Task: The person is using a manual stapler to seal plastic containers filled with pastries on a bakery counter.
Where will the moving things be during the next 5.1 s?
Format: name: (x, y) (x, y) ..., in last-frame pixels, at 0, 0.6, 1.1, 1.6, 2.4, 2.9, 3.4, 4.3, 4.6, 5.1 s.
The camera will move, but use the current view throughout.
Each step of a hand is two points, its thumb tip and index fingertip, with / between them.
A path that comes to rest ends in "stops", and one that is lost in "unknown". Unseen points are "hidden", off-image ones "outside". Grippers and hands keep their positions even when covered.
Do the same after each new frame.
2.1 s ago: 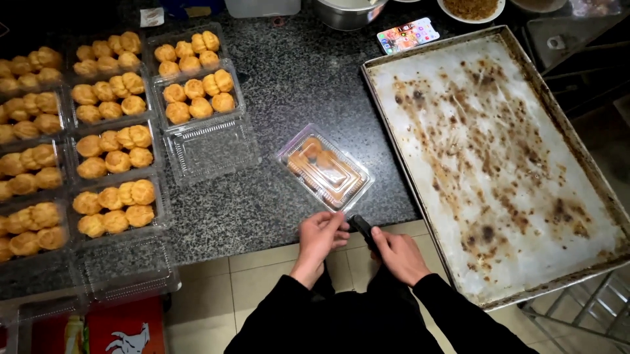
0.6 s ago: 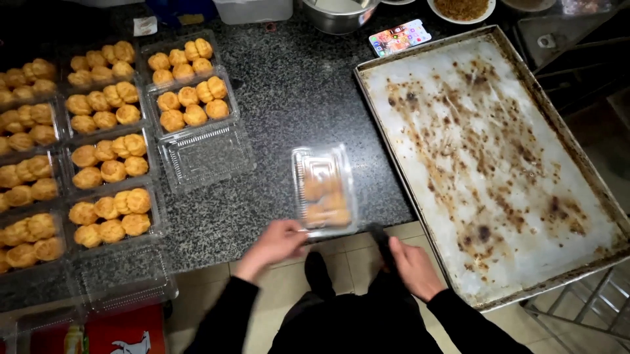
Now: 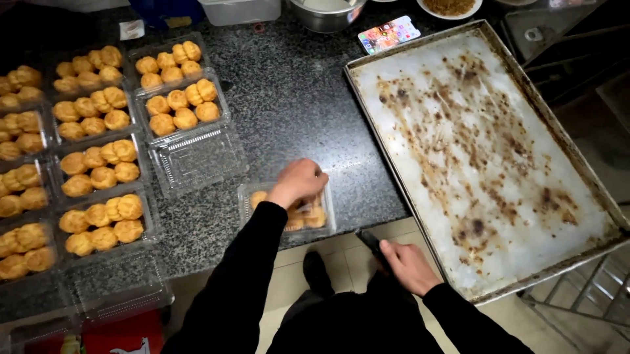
black stapler: (374, 247) (358, 240) (354, 237) (377, 237) (399, 219) (391, 212) (372, 214) (377, 239) (371, 247) (358, 243)
clear plastic pastry container: (287, 207) (290, 224) (290, 224) (293, 222) (316, 152) (323, 117) stops
clear plastic pastry container: (185, 113) (185, 113) (185, 113) (185, 113) (185, 113) (185, 113) (206, 139) (280, 213) (311, 218) (318, 216)
left hand: (328, 175)/(314, 187) (343, 216)/(341, 217) (343, 218)/(343, 221) (291, 213)/(261, 197) (344, 170)/(334, 147) (235, 178)/(234, 158) (234, 185)/(242, 175) (292, 212)/(278, 184) (320, 226)/(317, 196) (328, 228)/(329, 202)
right hand: (383, 242)/(397, 265) (363, 234)/(376, 256) (360, 233)/(371, 255) (388, 225)/(379, 256) (416, 206)/(386, 229) (405, 196)/(377, 222) (386, 198)/(361, 229) (384, 226)/(376, 259) (377, 240)/(392, 265) (363, 236)/(380, 261)

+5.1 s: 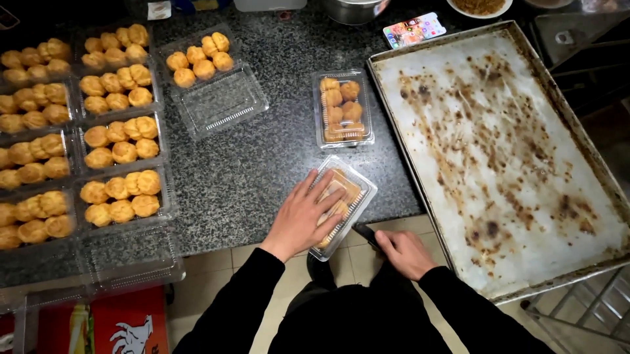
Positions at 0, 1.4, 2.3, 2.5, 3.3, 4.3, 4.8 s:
black stapler: (369, 237) (379, 235) (357, 237) (355, 237) (350, 238) (382, 238) (360, 237)
clear plastic pastry container: (333, 206) (308, 201) (316, 179) (317, 180) (318, 181) (287, 211) (295, 215)
left hand: (342, 219)/(344, 193) (319, 229)/(291, 205) (333, 224)/(335, 234) (333, 225)/(334, 232) (329, 227)/(329, 231) (335, 191)/(331, 192) (347, 212)/(341, 217)
right hand: (375, 230)/(390, 257) (387, 227)/(403, 253) (363, 231)/(368, 259) (362, 230)/(370, 260) (358, 234)/(365, 262) (390, 230)/(400, 262) (367, 232)/(376, 255)

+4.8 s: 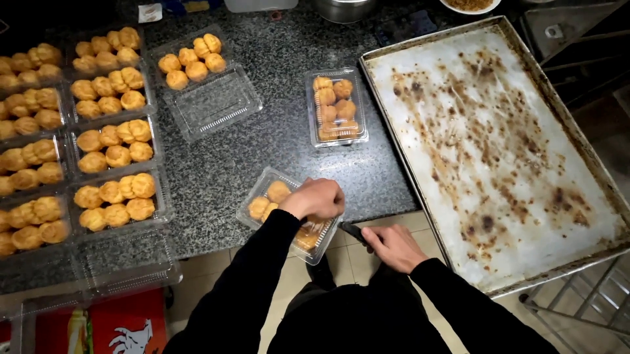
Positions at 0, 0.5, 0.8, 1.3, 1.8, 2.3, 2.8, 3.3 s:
black stapler: (356, 234) (352, 232) (350, 231) (357, 180) (357, 185) (365, 184) stops
clear plastic pastry container: (291, 214) (291, 215) (286, 213) (287, 212) (271, 202) (269, 193) (281, 162) (339, 97)
left hand: (344, 210)/(337, 215) (344, 209)/(338, 216) (339, 204)/(335, 199) (285, 218)/(262, 231) (262, 199)/(255, 186) (251, 184)/(232, 168) (281, 180)/(261, 173) (327, 106)/(316, 104)
right hand: (364, 229)/(373, 252) (360, 229)/(372, 252) (353, 230)/(363, 250) (352, 188)/(375, 180) (363, 178)/(370, 168) (308, 176)/(309, 150) (315, 170)/(321, 159) (364, 109)/(370, 115)

